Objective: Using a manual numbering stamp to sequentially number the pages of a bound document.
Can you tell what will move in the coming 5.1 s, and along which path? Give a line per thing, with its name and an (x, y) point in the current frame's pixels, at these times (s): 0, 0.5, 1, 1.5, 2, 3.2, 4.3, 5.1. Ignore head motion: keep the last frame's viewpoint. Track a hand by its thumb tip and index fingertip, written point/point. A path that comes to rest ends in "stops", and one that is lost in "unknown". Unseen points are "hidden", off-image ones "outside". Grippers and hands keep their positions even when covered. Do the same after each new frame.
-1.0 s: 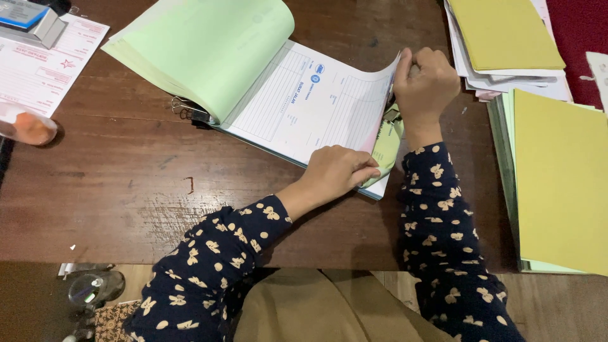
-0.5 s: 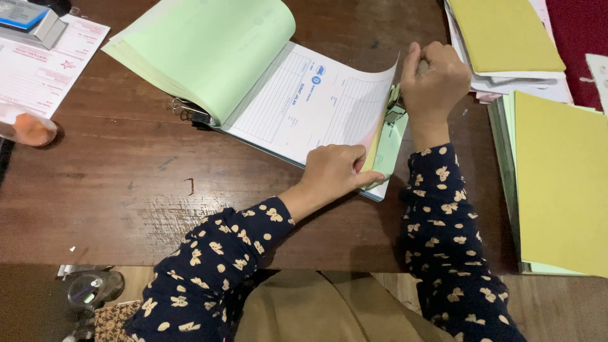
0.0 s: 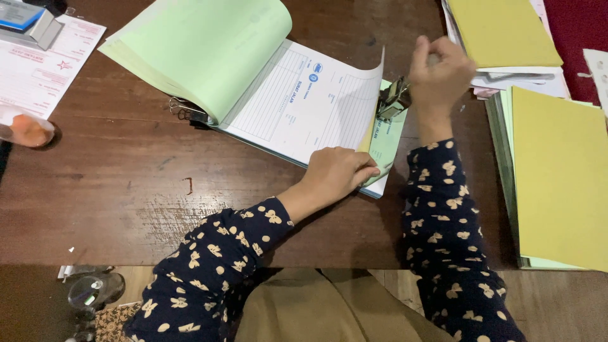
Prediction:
metal numbering stamp: (395, 98) (394, 107) (399, 102) (449, 80) (393, 107) (392, 99) (513, 88) (347, 123)
bound book of multicolored forms: (297, 102) (296, 99) (297, 100) (296, 100) (296, 99) (293, 99) (291, 100) (263, 94)
left hand: (379, 172)/(369, 170) (380, 176)/(383, 140) (382, 176)/(363, 150) (380, 174)/(352, 171) (377, 176)/(383, 143) (365, 163)/(347, 172) (357, 160)/(346, 155) (311, 126)/(370, 154)
right hand: (425, 36)/(428, 65) (412, 42)/(415, 65) (415, 39)/(417, 63) (506, 12)/(499, 50) (407, 50)/(411, 73) (409, 43)/(414, 67) (580, 54)/(607, 20) (324, 167)/(348, 163)

